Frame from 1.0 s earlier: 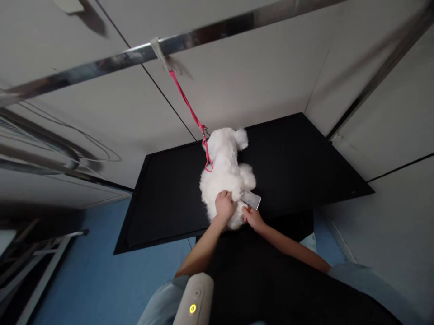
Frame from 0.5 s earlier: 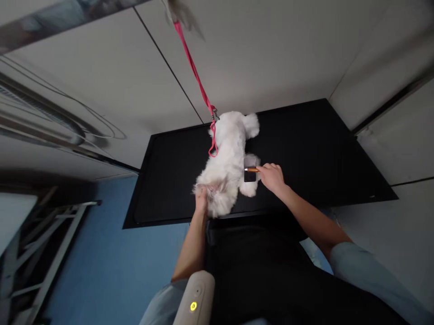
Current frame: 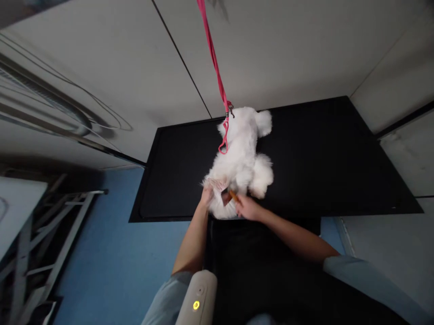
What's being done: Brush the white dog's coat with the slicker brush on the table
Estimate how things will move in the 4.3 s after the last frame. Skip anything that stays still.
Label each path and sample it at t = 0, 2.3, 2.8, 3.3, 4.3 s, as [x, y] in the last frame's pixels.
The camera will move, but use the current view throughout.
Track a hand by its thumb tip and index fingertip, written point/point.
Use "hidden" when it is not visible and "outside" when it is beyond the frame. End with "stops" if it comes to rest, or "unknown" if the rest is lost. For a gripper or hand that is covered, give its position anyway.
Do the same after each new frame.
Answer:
slicker brush with wooden handle: [231, 196] [226, 207] [242, 181] [236, 189] [223, 205]
left hand: [216, 179]/[218, 185] [221, 174]/[220, 185] [216, 170]/[219, 182] [215, 173]/[219, 184] [215, 185]/[213, 186]
right hand: [239, 204]/[237, 205] [233, 209]/[237, 214] [246, 184]/[248, 188] unknown

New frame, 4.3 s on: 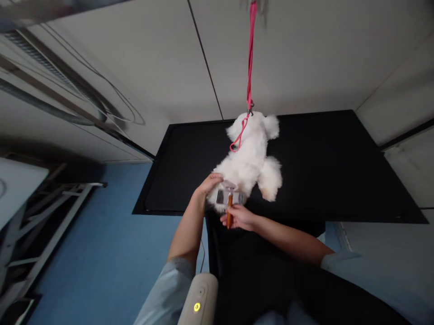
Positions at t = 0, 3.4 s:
slicker brush with wooden handle: [230, 203] [238, 226]
right hand: [222, 217]/[223, 223] [241, 225]/[243, 226]

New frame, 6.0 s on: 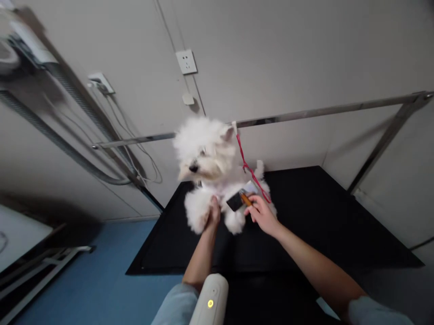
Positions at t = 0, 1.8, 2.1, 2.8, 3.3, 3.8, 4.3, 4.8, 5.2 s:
slicker brush with wooden handle: [243, 198] [255, 198] [286, 197] [292, 189] [273, 209] [286, 191] [277, 207] [275, 193] [269, 211]
fluffy white dog: hidden [277, 197] [281, 196] [291, 192] [297, 190] [296, 187] [289, 184] [278, 188] [272, 197]
right hand: [248, 209]/[249, 204] [252, 213]/[253, 213] [272, 204]/[273, 208] [276, 197]/[276, 199] [269, 200]/[268, 204] [277, 199]/[277, 201] [275, 202]/[275, 203] [270, 207]/[271, 208] [268, 215]/[269, 218]

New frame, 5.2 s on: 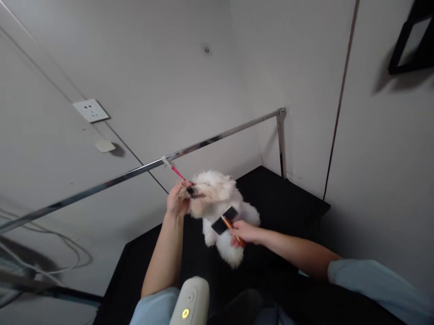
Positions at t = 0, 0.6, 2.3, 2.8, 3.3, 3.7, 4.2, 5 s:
slicker brush with wooden handle: [227, 224] [221, 209] [216, 245] [259, 248] [231, 247] [237, 241] [235, 247] [231, 259]
fluffy white dog: [220, 210] [221, 218] [202, 236] [212, 244] [215, 246] [220, 246] stops
left hand: [185, 179]/[184, 186] [192, 190]/[193, 199] [177, 280]/[183, 295] [213, 296]/[223, 314] [229, 311]/[240, 324] [254, 307]/[260, 321] [257, 305]/[263, 317] [257, 309]/[263, 324]
right hand: [228, 228]/[228, 230] [226, 225]/[228, 227] [230, 239]/[231, 241] [258, 246]/[260, 246] [226, 248]/[229, 243] [230, 244]/[232, 239] unknown

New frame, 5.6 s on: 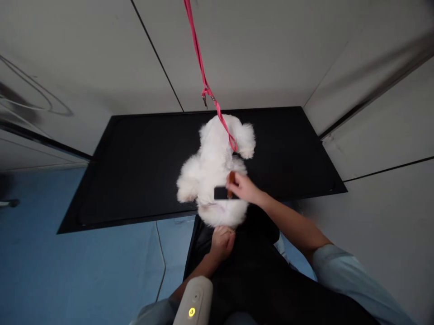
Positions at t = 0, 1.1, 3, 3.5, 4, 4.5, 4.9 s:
slicker brush with wooden handle: [228, 190] [231, 198] [251, 197] [282, 174] [250, 177] [247, 187] [263, 180]
fluffy white dog: [217, 172] [217, 167] [226, 157] [228, 159] [231, 158] [234, 157] [240, 157]
left hand: [232, 231]/[232, 241] [203, 178]/[202, 182] [233, 189]/[229, 185] [230, 188]/[227, 184] [226, 180]/[230, 185] [243, 194]/[237, 185] [248, 194]/[242, 187]
right hand: [229, 183]/[230, 181] [235, 184]/[238, 188] [266, 187]/[266, 185] [283, 174]/[282, 175] [254, 170]/[258, 170] [255, 170]/[261, 171] [264, 170]/[270, 171]

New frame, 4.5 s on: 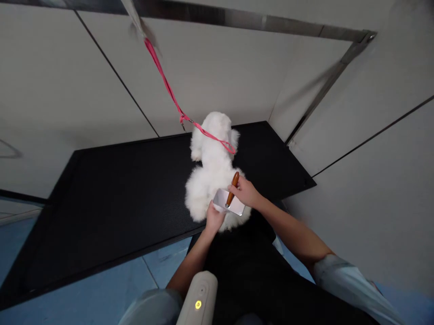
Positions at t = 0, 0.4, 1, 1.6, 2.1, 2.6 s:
slicker brush with wooden handle: [230, 198] [244, 188] [249, 174] [264, 199] [244, 193] [273, 187]
fluffy white dog: [215, 172] [220, 172] [228, 166] [220, 162] [222, 166] [244, 152]
left hand: [229, 206]/[222, 199] [234, 205]/[227, 199] [239, 199]/[234, 193] [216, 160]/[216, 158] [210, 151]/[206, 145] unknown
right hand: [235, 180]/[240, 180] [243, 179]/[248, 179] [256, 164]/[259, 163] [259, 172]/[261, 175] [234, 175]/[241, 184] [264, 165]/[269, 174]

